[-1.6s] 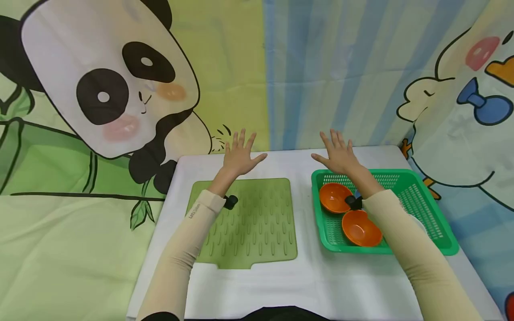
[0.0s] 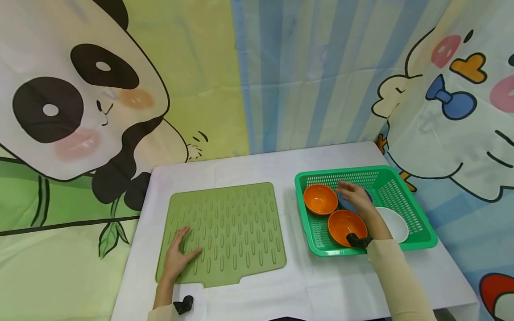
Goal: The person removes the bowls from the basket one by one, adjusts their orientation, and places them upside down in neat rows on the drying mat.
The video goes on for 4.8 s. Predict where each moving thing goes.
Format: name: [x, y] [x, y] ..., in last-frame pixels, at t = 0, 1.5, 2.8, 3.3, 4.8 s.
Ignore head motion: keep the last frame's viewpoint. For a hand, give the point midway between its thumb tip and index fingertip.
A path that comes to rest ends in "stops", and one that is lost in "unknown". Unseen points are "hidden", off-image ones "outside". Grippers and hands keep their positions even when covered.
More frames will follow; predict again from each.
small orange bowl: [320, 200] [320, 200] [318, 200] [317, 199] [329, 187]
right hand: [337, 186] [318, 199] [317, 200] [314, 199] [327, 187]

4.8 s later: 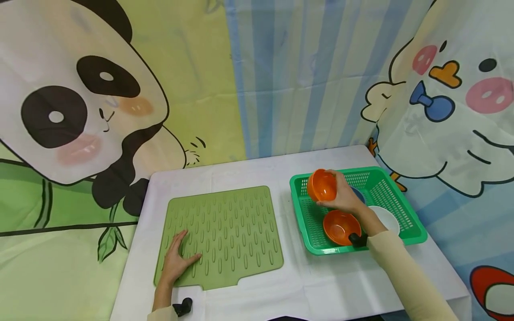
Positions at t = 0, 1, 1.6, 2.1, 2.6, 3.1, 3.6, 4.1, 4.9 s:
small orange bowl: [322, 186] [270, 187] [259, 190] [259, 190] [258, 188] [259, 188] [260, 188] [259, 187] [250, 200]
left hand: [191, 245] [190, 245] [191, 244] [189, 222] [245, 201] [256, 194] [257, 194] [252, 193] [235, 199]
right hand: [320, 187] [277, 186] [267, 189] [267, 188] [267, 186] [269, 186] [269, 186] [271, 184] [265, 192]

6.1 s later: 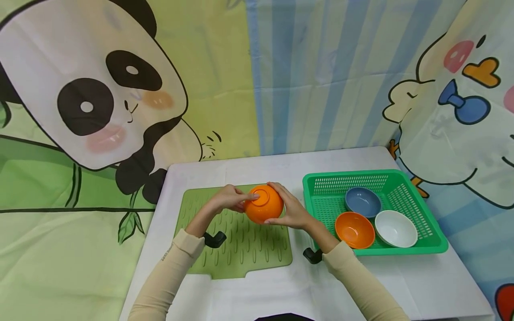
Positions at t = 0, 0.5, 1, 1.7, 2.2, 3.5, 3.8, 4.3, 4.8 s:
small orange bowl: [263, 204] [258, 200] [253, 198] [242, 200] [216, 203] [207, 206] stops
left hand: [252, 201] [246, 195] [239, 200] [228, 204] [203, 206] [196, 210] stops
right hand: [264, 203] [259, 199] [255, 196] [243, 199] [215, 202] [208, 206] stops

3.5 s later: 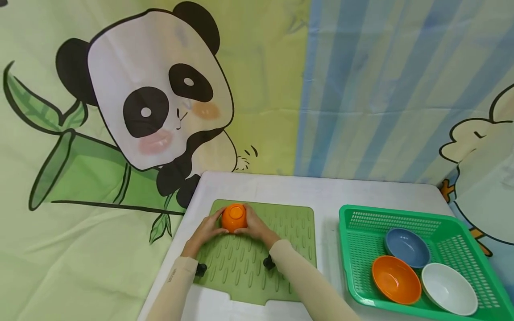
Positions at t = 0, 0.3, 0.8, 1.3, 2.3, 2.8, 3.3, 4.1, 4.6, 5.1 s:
right hand: [236, 218] [236, 218] [236, 218] [236, 219] [245, 204] [322, 173] [431, 204] [430, 233] [413, 236] [406, 238]

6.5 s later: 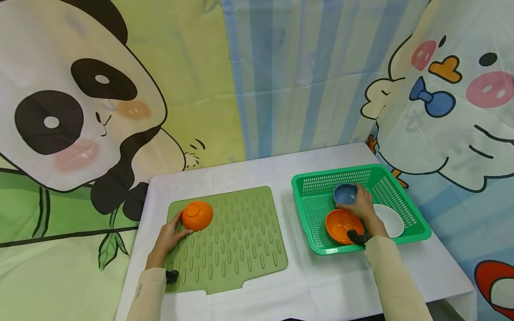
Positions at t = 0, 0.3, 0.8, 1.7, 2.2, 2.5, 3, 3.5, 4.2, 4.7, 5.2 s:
blue bowl: [347, 196] [347, 197] [350, 192] [344, 173] [328, 162] [318, 160] [304, 163] [290, 168] [282, 173] [277, 179] [274, 180]
left hand: [184, 222] [183, 222] [184, 222] [184, 222] [178, 221] [170, 216] [189, 215] [219, 209] [264, 191] [271, 189] [268, 190]
right hand: [348, 195] [347, 194] [350, 189] [346, 169] [334, 157] [326, 156] [313, 158] [298, 163] [290, 167] [285, 171] [283, 173]

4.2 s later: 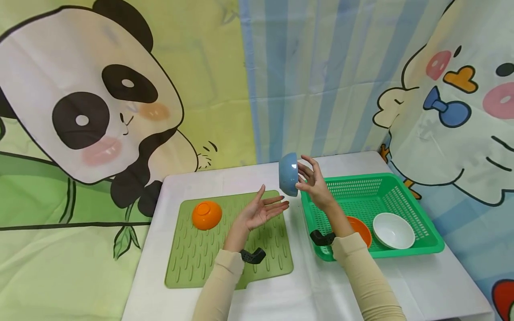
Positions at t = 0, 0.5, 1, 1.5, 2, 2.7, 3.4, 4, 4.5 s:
blue bowl: [288, 175] [283, 180] [280, 181] [277, 182] [273, 193] [270, 196] [270, 193] [264, 201] [251, 206]
left hand: [272, 193] [279, 191] [276, 192] [267, 190] [257, 195] [255, 197] [253, 192] [250, 204] [240, 209]
right hand: [298, 170] [293, 174] [290, 175] [291, 174] [278, 188] [274, 194] [277, 191] [269, 200] [254, 207]

